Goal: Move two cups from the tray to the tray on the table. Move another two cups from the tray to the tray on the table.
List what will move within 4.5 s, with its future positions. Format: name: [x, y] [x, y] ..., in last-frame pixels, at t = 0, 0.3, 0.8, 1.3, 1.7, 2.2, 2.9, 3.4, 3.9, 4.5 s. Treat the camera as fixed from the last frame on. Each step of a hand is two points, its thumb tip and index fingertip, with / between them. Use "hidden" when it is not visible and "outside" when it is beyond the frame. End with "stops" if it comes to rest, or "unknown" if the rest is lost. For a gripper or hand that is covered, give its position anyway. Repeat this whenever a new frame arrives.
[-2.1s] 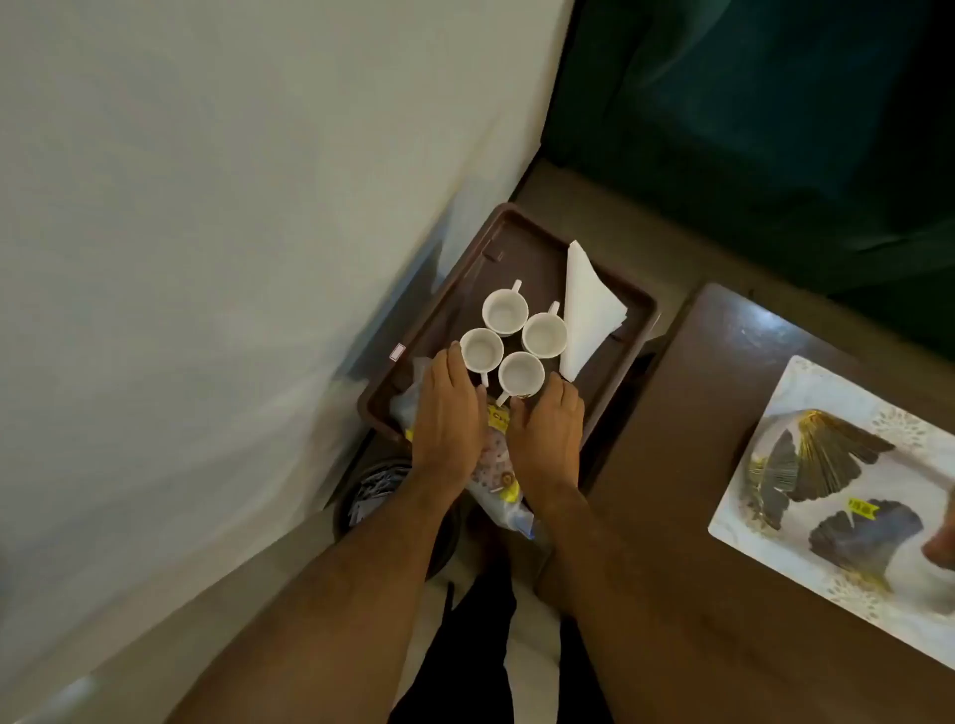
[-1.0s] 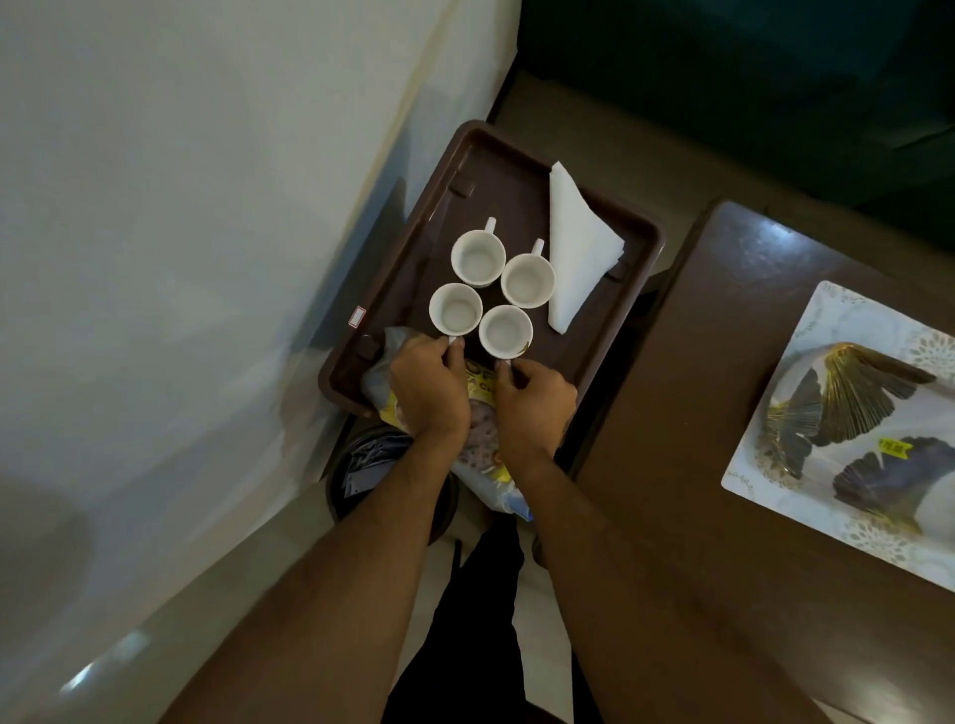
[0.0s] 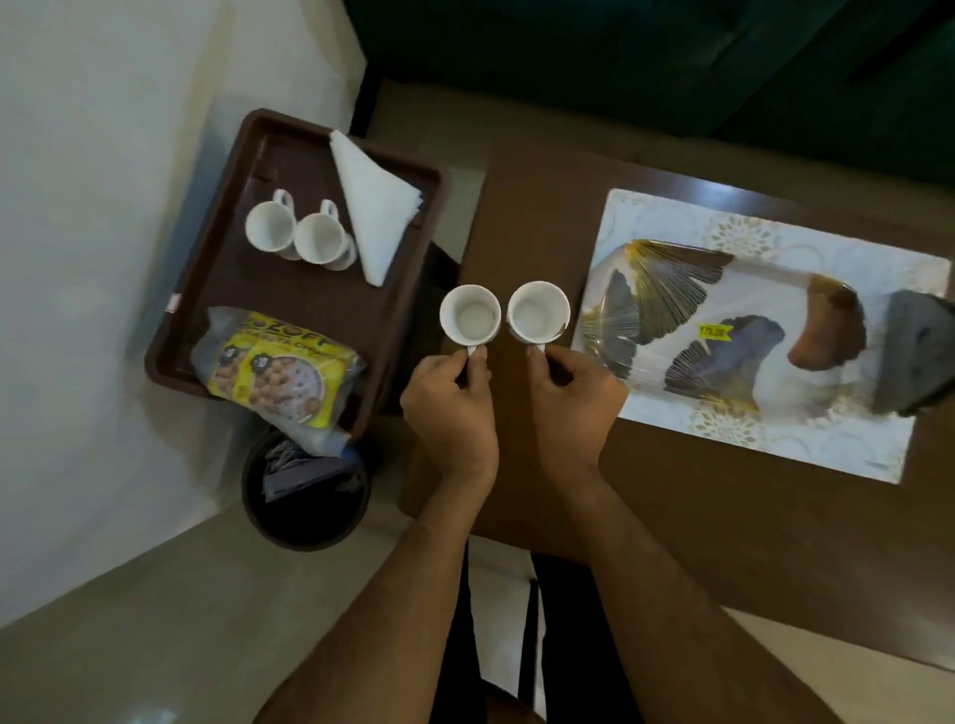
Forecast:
white cup: [470, 315] [614, 339] [691, 348] stops
white cup: [537, 312] [685, 345] [779, 372] [775, 366] stops
left hand: [473, 348]/[479, 358] [611, 371]/[610, 372] [690, 377]/[681, 375] [702, 379]/[695, 384] [706, 377]/[699, 380] [705, 376]/[698, 383] [673, 369]/[660, 369] [436, 299]/[411, 269] [286, 240]/[259, 198] [245, 240]/[247, 208]
right hand: [535, 346]/[529, 371] [675, 378]/[667, 389] [765, 398]/[761, 399] [764, 394]/[759, 395] [762, 393]/[758, 392] [762, 393]/[759, 394] [753, 395]/[783, 392] [468, 306]/[503, 255] [353, 260]/[329, 196] [342, 254]/[356, 219]

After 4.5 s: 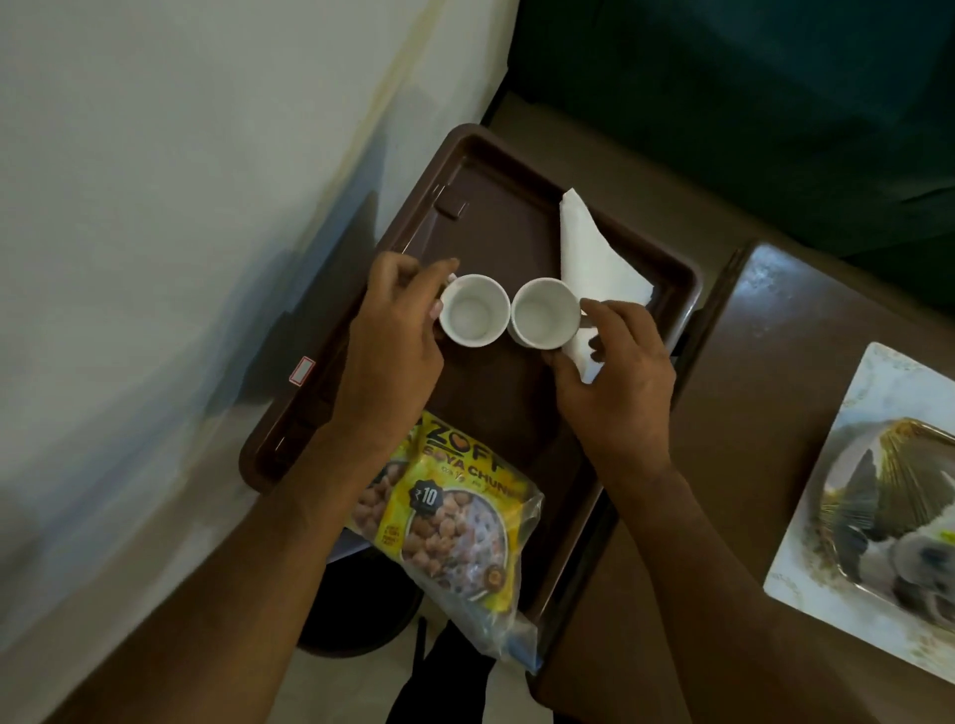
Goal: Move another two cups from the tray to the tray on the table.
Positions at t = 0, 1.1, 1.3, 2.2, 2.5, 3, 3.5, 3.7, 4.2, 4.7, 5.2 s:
white cup: [475, 311] [475, 330] [492, 336] outside outside outside outside outside outside outside outside
white cup: [545, 313] [546, 320] [573, 328] outside outside outside outside outside outside outside outside
left hand: [431, 304]/[447, 261] [495, 370]/[496, 373] [517, 378]/[519, 382] outside outside outside outside outside outside outside outside
right hand: [554, 351]/[585, 310] [543, 359]/[535, 374] [582, 373]/[573, 389] outside outside outside outside outside outside outside outside

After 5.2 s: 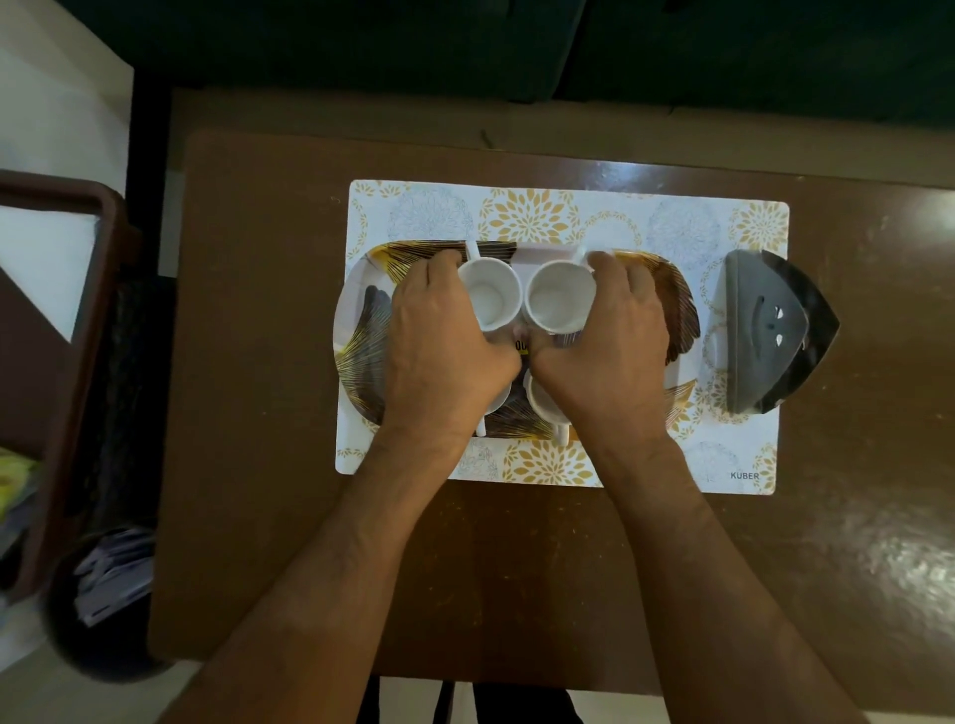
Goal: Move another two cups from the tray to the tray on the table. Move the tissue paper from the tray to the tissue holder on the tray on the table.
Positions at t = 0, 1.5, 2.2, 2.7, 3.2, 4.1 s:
folded white tissue paper: [49, 258] [49, 258] [49, 258] [49, 258] [25, 244] [8, 329]
left hand: [515, 324]/[460, 257] [510, 324]/[455, 246] [171, 346]/[113, 282] outside [1, 285]/outside outside
right hand: [527, 326]/[590, 263] [542, 336]/[598, 251] [222, 322]/[259, 238] outside/[16, 245] [44, 319]/[51, 266] [15, 303]/outside

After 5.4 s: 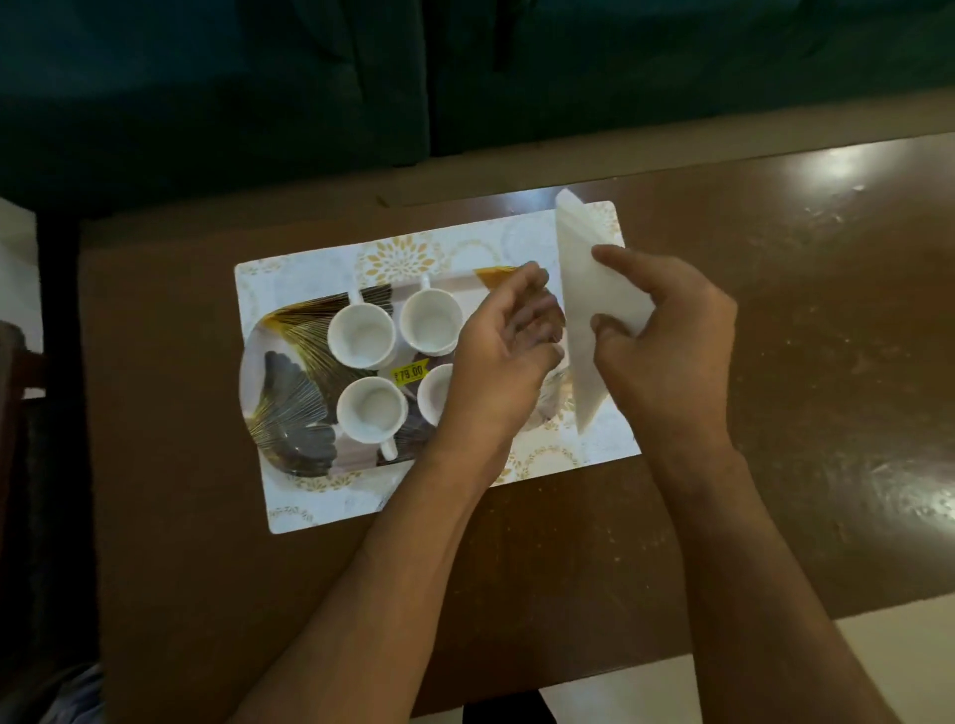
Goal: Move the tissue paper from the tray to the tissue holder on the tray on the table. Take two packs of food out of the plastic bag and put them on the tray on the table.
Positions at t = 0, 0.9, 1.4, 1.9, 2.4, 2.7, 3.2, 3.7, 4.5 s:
folded white tissue paper: [592, 299] [630, 260] [629, 262] [593, 306] hidden hidden hidden hidden hidden
clear plastic zip bag: outside outside outside outside outside outside [15, 598] outside outside
left hand: [555, 349]/[534, 269] [614, 312]/[601, 259] [585, 317]/[566, 248] [357, 380]/[328, 302] outside outside outside outside outside
right hand: [601, 319]/[609, 244] [651, 296]/[642, 238] [644, 288]/[651, 249] [421, 362]/[423, 315] [1, 515]/[10, 441] outside outside outside outside

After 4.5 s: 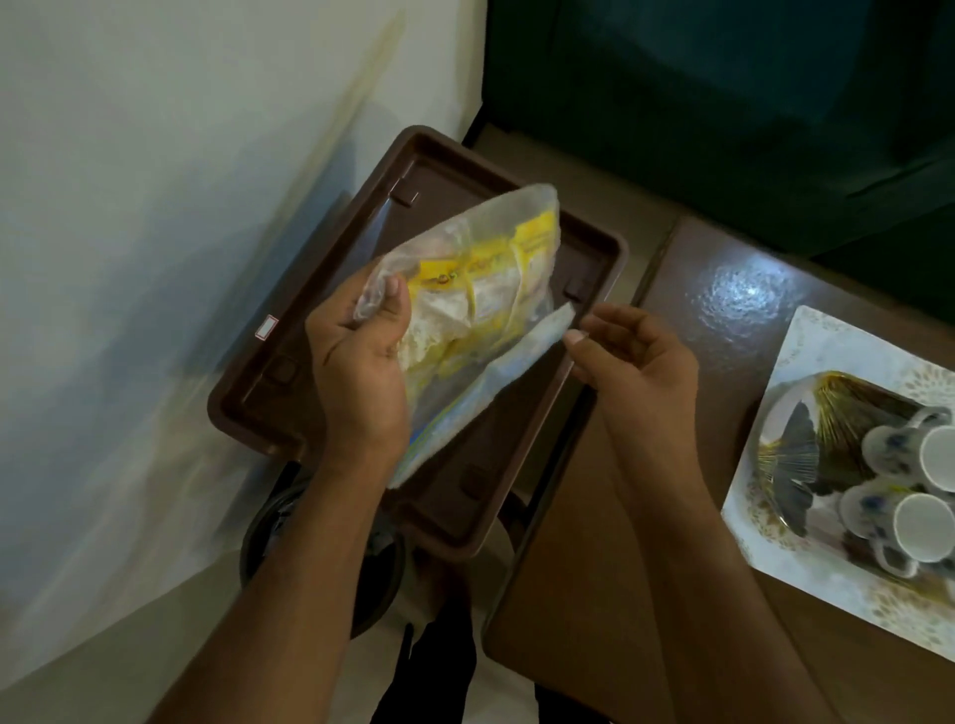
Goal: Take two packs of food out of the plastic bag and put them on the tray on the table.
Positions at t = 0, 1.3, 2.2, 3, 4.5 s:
clear plastic zip bag: [470, 321] [448, 261] [458, 215] [441, 201] [460, 233]
yellow soya chunks packet: [475, 299] [492, 309] [471, 310] [468, 316] [470, 273]
yellow soya chunks packet: hidden hidden hidden [408, 284] [374, 275]
left hand: [406, 277]/[437, 256] [424, 262]/[375, 224] [395, 214]/[377, 211] [376, 177]/[313, 135] [435, 348]/[352, 230]
right hand: [573, 336]/[593, 308] [545, 255]/[529, 262] [550, 254]/[547, 244] [550, 240]/[549, 239] [570, 258]/[580, 212]

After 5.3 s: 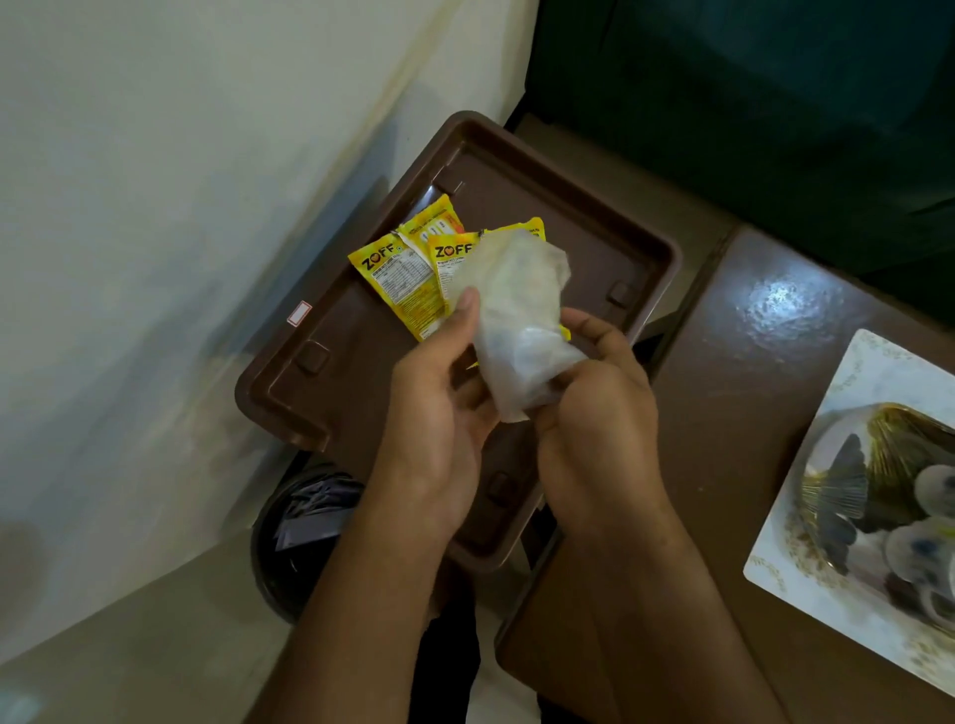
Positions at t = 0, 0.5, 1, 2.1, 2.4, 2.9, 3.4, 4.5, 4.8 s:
clear plastic zip bag: [515, 316] [475, 338] [448, 370] [323, 437] [260, 473] [219, 577] [307, 555] [333, 534] [333, 534]
yellow soya chunks packet: [495, 251] [495, 251] [495, 251] [495, 251] [495, 251] [495, 251] [495, 251] [495, 251] [486, 286]
left hand: [487, 309]/[512, 310] [472, 325]/[458, 291] [456, 376]/[429, 340] [331, 428]/[326, 413] [302, 497]/[236, 428] [228, 577]/[190, 545] [328, 593]/[266, 551] [405, 370]/[383, 337] [466, 337]/[440, 310]
right hand: [556, 387]/[556, 321] [519, 345]/[546, 312] [464, 380]/[492, 353] [369, 460]/[319, 362] [317, 475]/[286, 437] [248, 558]/[232, 549] [360, 571]/[337, 538] [486, 344]/[506, 289] [470, 361]/[499, 286]

